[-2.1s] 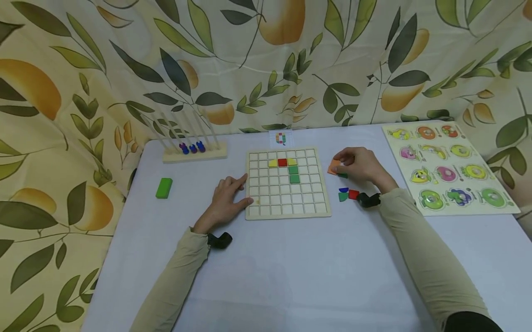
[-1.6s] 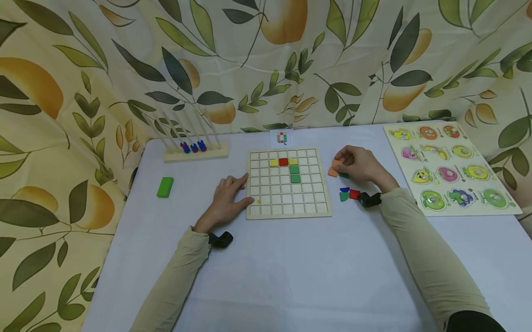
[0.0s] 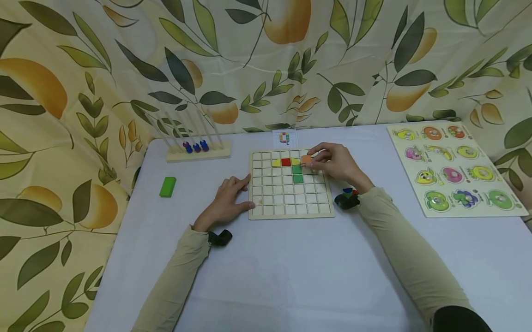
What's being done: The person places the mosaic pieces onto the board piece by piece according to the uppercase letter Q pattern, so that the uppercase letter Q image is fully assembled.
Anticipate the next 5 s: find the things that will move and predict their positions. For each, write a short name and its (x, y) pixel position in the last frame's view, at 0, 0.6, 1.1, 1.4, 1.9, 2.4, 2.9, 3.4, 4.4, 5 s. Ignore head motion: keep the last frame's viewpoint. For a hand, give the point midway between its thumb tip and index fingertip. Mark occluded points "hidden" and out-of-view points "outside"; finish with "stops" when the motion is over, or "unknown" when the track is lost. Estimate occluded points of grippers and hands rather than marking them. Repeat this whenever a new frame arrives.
orange square tile: (306, 160) (291, 163) (283, 166) (279, 169) stops
orange square tile: (335, 172) (335, 172) (335, 172) (335, 172) (335, 172) (335, 172) (335, 172) (335, 172) (335, 173) (325, 167)
right hand: (317, 160) (303, 164) (294, 168) (291, 169) (287, 172) (287, 171) (287, 171) (290, 169) (341, 173) (332, 165)

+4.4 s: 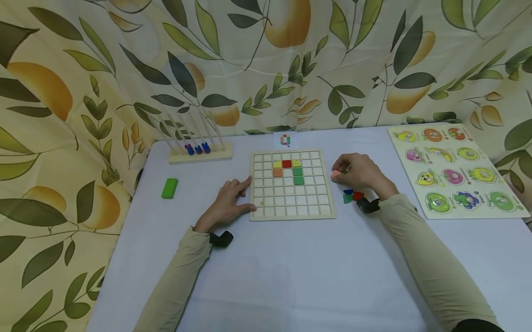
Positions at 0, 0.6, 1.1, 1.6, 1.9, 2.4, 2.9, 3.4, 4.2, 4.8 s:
orange square tile: (336, 174) (326, 168) (309, 171) (291, 172) (285, 173) (281, 178) (279, 181) stops
right hand: (342, 174) (333, 167) (318, 172) (303, 174) (296, 175) (291, 179) (290, 183) (288, 182) (335, 169) (354, 175)

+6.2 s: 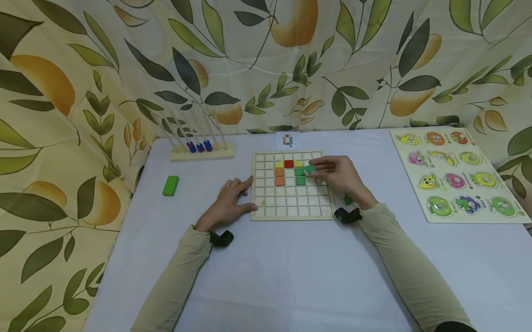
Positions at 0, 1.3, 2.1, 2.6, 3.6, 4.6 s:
green quarter-circle tile: (309, 169) (282, 189) stops
right hand: (320, 170) (291, 191) (291, 192) (292, 192) (349, 188) (366, 193)

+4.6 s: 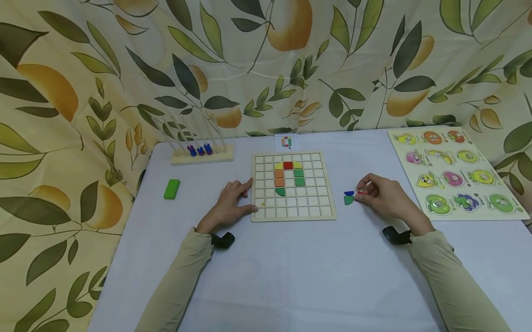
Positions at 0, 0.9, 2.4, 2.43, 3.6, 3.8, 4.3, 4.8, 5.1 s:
red square tile: (361, 193) (329, 186) (291, 190) stops
right hand: (365, 193) (341, 187) (303, 192) (303, 192) (306, 188) (321, 183) (350, 194) stops

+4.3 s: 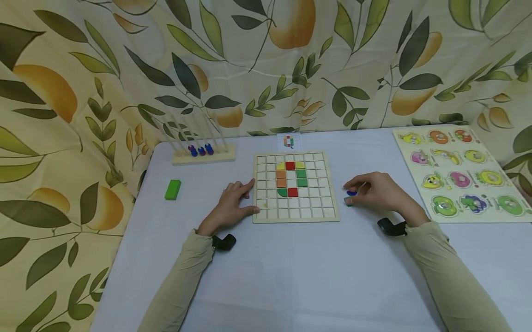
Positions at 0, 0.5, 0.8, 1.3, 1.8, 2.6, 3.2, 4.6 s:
green quarter-circle tile: (348, 201) (349, 199) (346, 198) (341, 197) (335, 191) (309, 187) (304, 191) (303, 192)
right hand: (353, 195) (356, 199) (353, 198) (348, 200) (343, 193) (320, 188) (315, 191) (353, 191)

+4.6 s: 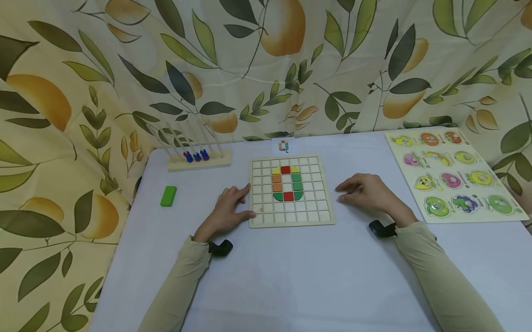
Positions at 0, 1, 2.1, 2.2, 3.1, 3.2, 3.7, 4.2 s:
blue semicircle tile: hidden (344, 197) (312, 194) (309, 196) (300, 206) stops
right hand: (347, 193) (353, 199) (322, 197) (320, 199) (312, 210) stops

